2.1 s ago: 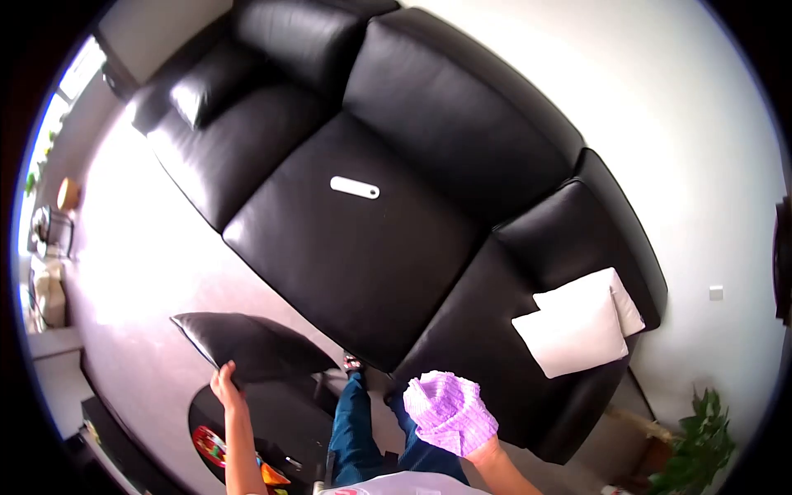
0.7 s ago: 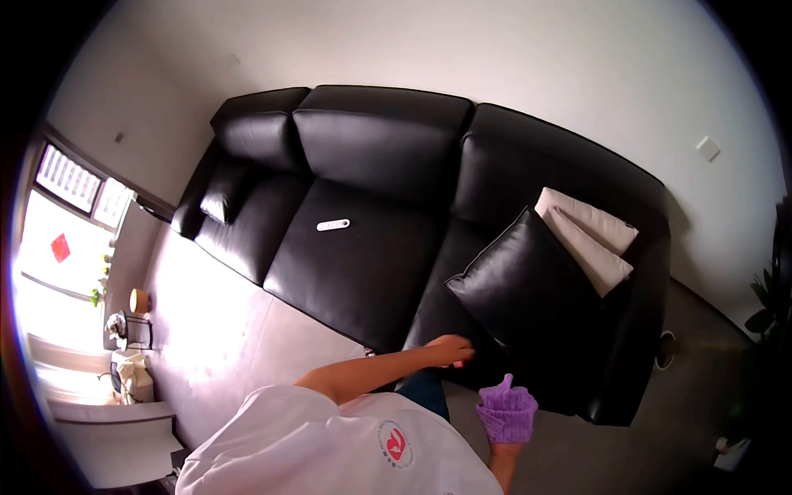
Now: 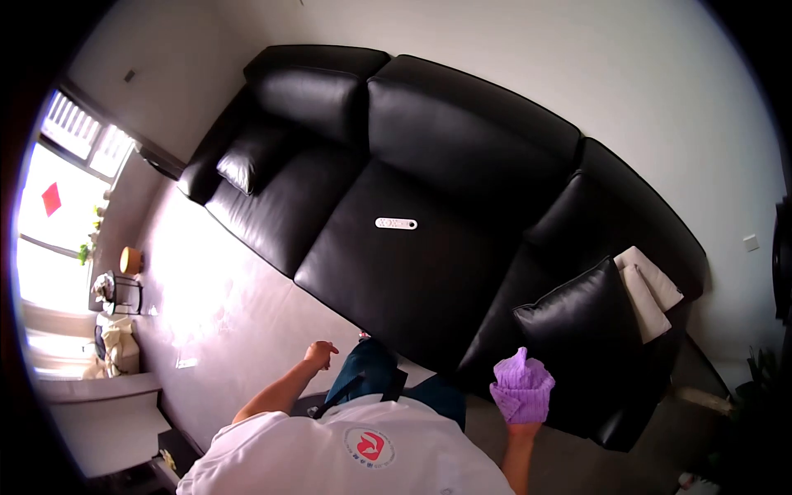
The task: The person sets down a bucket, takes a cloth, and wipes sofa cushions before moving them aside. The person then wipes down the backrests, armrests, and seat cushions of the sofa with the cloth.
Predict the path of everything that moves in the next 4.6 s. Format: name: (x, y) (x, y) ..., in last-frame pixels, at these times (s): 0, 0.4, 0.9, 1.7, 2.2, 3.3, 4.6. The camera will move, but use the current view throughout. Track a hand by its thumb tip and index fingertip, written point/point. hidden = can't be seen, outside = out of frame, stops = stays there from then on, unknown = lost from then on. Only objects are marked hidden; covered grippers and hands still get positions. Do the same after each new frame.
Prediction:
purple cleaning cloth: (522, 387) (456, 388) (442, 375) (486, 331) (548, 225) (587, 189) (607, 205)
left hand: (331, 355)/(336, 355) (328, 288)/(327, 290) (341, 276)/(336, 265) (368, 145)/(363, 127) (328, 102)/(330, 69) (326, 133)/(332, 102) (318, 122)/(326, 86)
right hand: (501, 381)/(522, 363) (431, 392)/(465, 366) (453, 378)/(462, 354) (487, 316)/(485, 307) (533, 216)/(540, 209) (586, 178)/(603, 176) (609, 201)/(627, 197)

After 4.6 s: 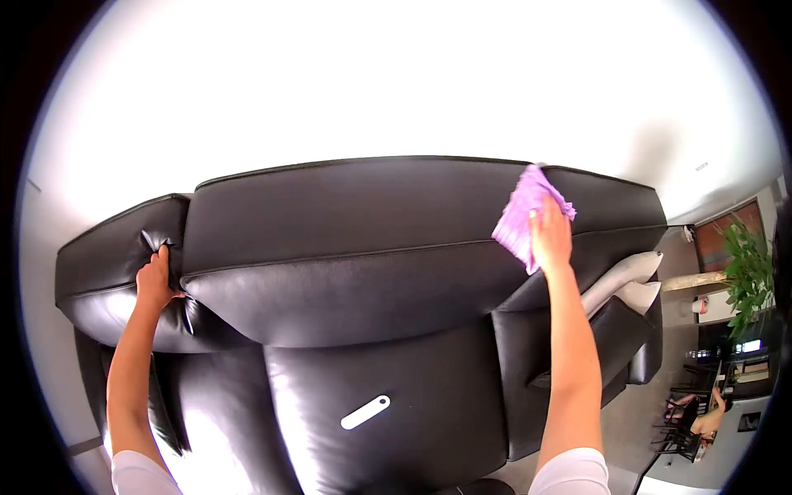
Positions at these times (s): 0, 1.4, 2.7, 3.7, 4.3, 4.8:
purple cleaning cloth: (530, 218) (396, 233) (327, 276) (493, 291) (361, 284) (490, 285)
left hand: (179, 299)/(163, 250) (181, 289)/(169, 236) (211, 274)/(204, 225) (204, 272)/(199, 223) (206, 268)/(201, 220) (197, 267)/(191, 221)
right hand: (531, 214)/(545, 197) (395, 244)/(416, 208) (339, 289)/(333, 271) (502, 283)/(495, 271) (336, 283)/(374, 277) (492, 277)/(503, 274)

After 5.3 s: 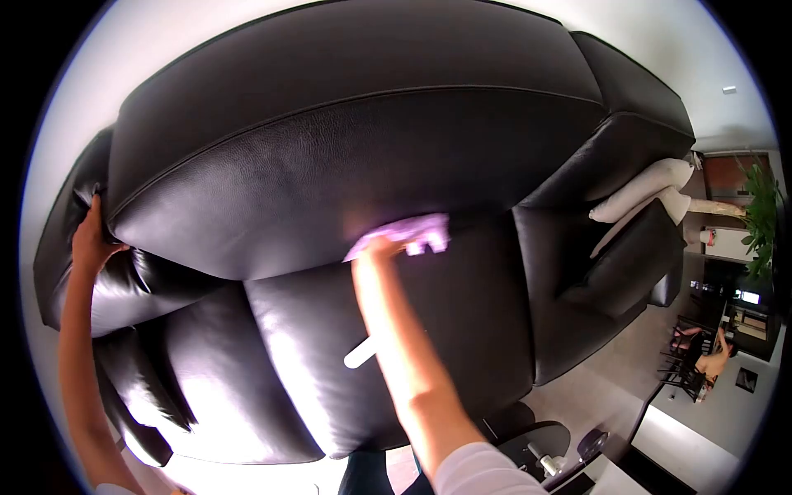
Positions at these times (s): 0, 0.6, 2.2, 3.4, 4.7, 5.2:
purple cleaning cloth: (403, 235) (419, 215) (236, 295) (517, 245) (520, 422) (515, 421)
left hand: (116, 247)/(94, 191) (127, 256)/(102, 203) (123, 254)/(98, 196) (113, 246)/(86, 188) (318, 444)/(309, 435) (463, 454)/(458, 452)
right hand: (456, 209)/(449, 187) (394, 205)/(434, 202) (270, 289)/(250, 283) (493, 222)/(494, 211) (530, 411)/(526, 405) (540, 414)/(518, 414)

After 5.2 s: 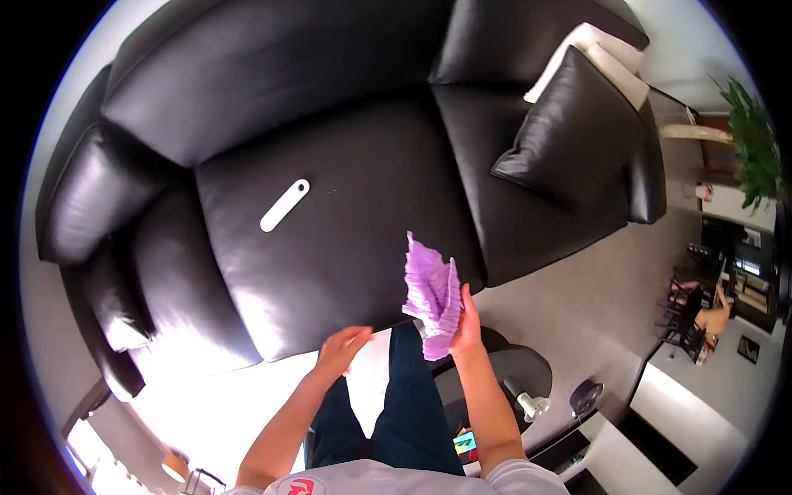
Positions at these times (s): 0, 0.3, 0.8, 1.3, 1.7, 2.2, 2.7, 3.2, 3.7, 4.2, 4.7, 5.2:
purple cleaning cloth: (432, 295) (388, 323) (413, 269) (401, 135) (409, 137) (329, 338) (388, 146) (274, 345) (289, 152) (261, 329) (228, 210) (223, 170)
white remote control: (285, 205) (285, 205) (285, 205) (285, 205) (308, 246) (353, 425) (341, 430) (338, 428) stops
left hand: (366, 332)/(369, 337) (372, 319)/(365, 334) (373, 292)/(377, 290) (316, 225)/(287, 203) (315, 256)/(298, 253) (365, 423)/(355, 427) (353, 429)/(342, 433) (353, 427)/(342, 431) (346, 430)/(335, 433) (349, 429)/(339, 434) stops
right hand: (465, 288)/(435, 286) (401, 314)/(395, 298) (458, 240)/(443, 232) (422, 137)/(438, 116) (394, 129)/(414, 112) (339, 358)/(325, 353) (387, 148)/(390, 135) (287, 361)/(276, 357) (287, 157)/(292, 144) (275, 347)/(268, 343) (232, 213)/(237, 207) (219, 184)/(223, 169)

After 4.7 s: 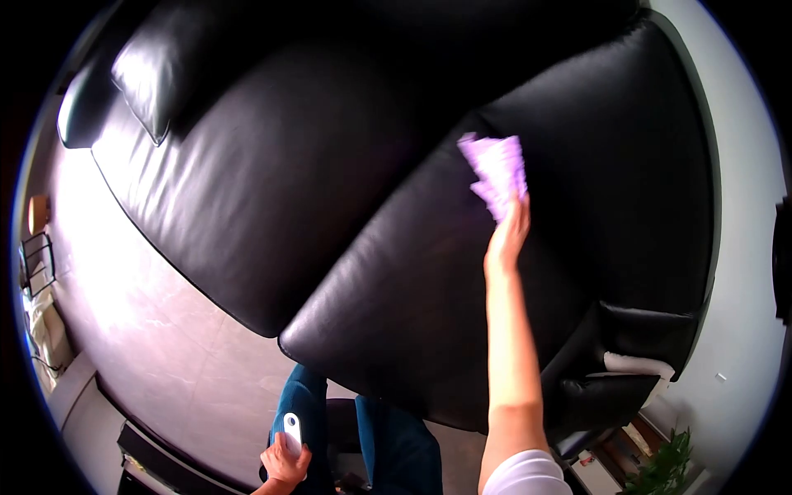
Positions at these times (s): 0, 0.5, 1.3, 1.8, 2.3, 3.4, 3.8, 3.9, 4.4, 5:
purple cleaning cloth: (496, 172) (490, 113) (345, 394) (401, 299) (548, 352) (553, 344) (544, 305) (514, 291) (545, 365) (430, 341)
white remote control: (293, 442) (298, 444) (314, 444) (318, 446) (320, 442) (352, 432) (316, 425) (314, 428) (340, 431) (302, 420)
left hand: (306, 448)/(286, 440) (309, 453)/(290, 445) (320, 450)/(301, 445) (322, 449)/(301, 439) (320, 446)/(299, 433) (338, 436)/(323, 424) (305, 428)/(287, 412) (305, 431)/(287, 414) (325, 435)/(311, 419) (289, 421)/(276, 402)
right hand: (508, 190)/(498, 181) (474, 116)/(483, 109) (351, 382)/(339, 383) (406, 330)/(404, 321) (559, 360)/(555, 355) (547, 342)/(560, 342) (524, 306)/(548, 302) (489, 301)/(519, 286) (534, 368)/(550, 365) (413, 353)/(440, 337)

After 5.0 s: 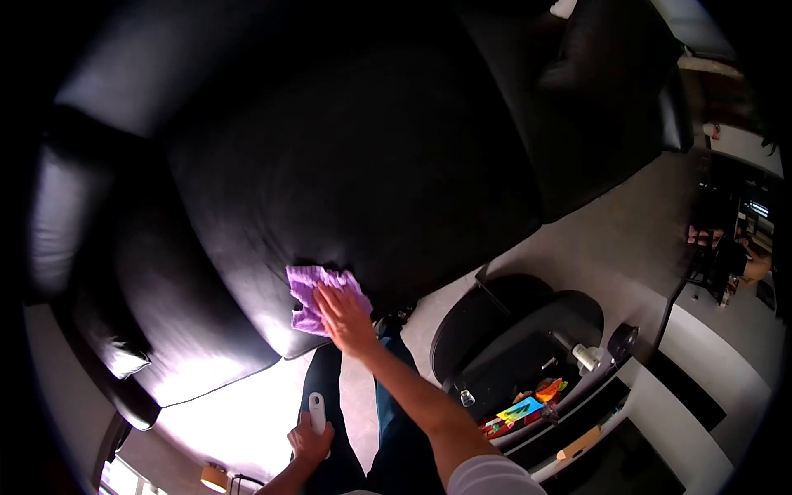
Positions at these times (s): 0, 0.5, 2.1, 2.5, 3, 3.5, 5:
purple cleaning cloth: (322, 297) (531, 207) (293, 330) (356, 281) (463, 112) (289, 396) (224, 311)
white remote control: (318, 420) (323, 416) (326, 435) (339, 428) (338, 432) (333, 425) (368, 434)
left hand: (329, 424)/(313, 419) (333, 423)/(318, 418) (336, 438)/(321, 437) (349, 433)/(333, 431) (351, 434)/(335, 433) (343, 429)/(326, 427) (376, 434)/(368, 438)
right hand: (327, 314)/(320, 289) (522, 221)/(541, 214) (318, 337)/(313, 320) (363, 306)/(349, 292) (457, 116)/(470, 103) (284, 379)/(280, 382) (245, 315)/(237, 318)

